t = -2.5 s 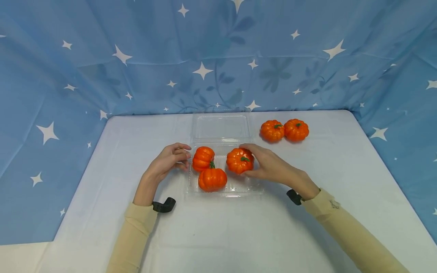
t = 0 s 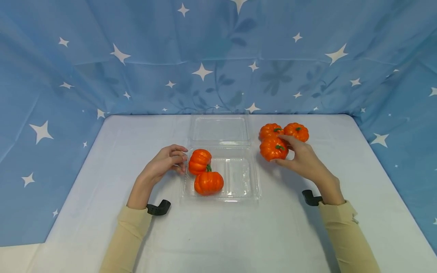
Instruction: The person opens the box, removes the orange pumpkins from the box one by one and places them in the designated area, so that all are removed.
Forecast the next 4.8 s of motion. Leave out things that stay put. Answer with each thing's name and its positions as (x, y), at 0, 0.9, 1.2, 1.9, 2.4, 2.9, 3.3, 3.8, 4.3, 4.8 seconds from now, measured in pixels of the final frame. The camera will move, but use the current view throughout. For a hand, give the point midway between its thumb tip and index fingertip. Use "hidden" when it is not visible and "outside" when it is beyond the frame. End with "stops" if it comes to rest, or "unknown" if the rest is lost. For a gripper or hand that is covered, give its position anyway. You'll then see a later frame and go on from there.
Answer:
right hand: (281, 150) (279, 152) (278, 151) (280, 150) (275, 151) (263, 154) (253, 160) (242, 166) (227, 174) (215, 175)

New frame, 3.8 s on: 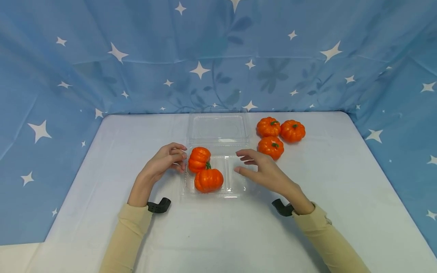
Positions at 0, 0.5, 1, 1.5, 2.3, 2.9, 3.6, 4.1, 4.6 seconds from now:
small orange pumpkin: (209, 180) (209, 180) (209, 180) (208, 180) (208, 182) (210, 181) (214, 180) (222, 172) (226, 165)
right hand: (240, 163) (225, 171) (213, 172) (209, 175) (211, 182) (213, 182) (218, 181) (226, 171) (231, 164)

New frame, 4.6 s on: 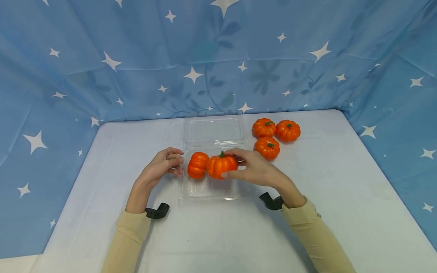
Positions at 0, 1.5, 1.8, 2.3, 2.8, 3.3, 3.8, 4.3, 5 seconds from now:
small orange pumpkin: (222, 167) (243, 143) (246, 142) (249, 141) (264, 144) (278, 147) (291, 147) (298, 147) (295, 150)
right hand: (227, 166) (249, 144) (252, 143) (257, 141) (270, 144) (285, 148) (298, 147) (304, 148) (301, 151)

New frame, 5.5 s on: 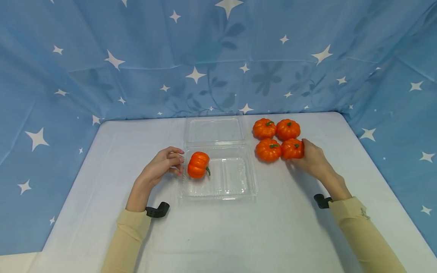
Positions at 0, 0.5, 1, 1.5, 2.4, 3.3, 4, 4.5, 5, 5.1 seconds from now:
right hand: (298, 151) (297, 150) (294, 143) (279, 141) (240, 152) (212, 163) (201, 162) (197, 164) stops

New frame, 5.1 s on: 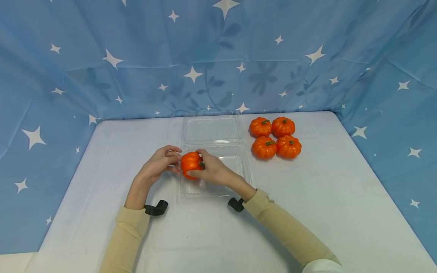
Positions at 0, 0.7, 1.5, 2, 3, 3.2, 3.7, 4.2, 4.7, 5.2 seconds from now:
small orange pumpkin: (192, 165) (192, 162) (199, 167) (210, 165) (248, 158) (256, 158) (271, 161) (276, 164) stops
right hand: (195, 162) (191, 161) (203, 167) (213, 166) (252, 158) (260, 158) (276, 161) (280, 165) stops

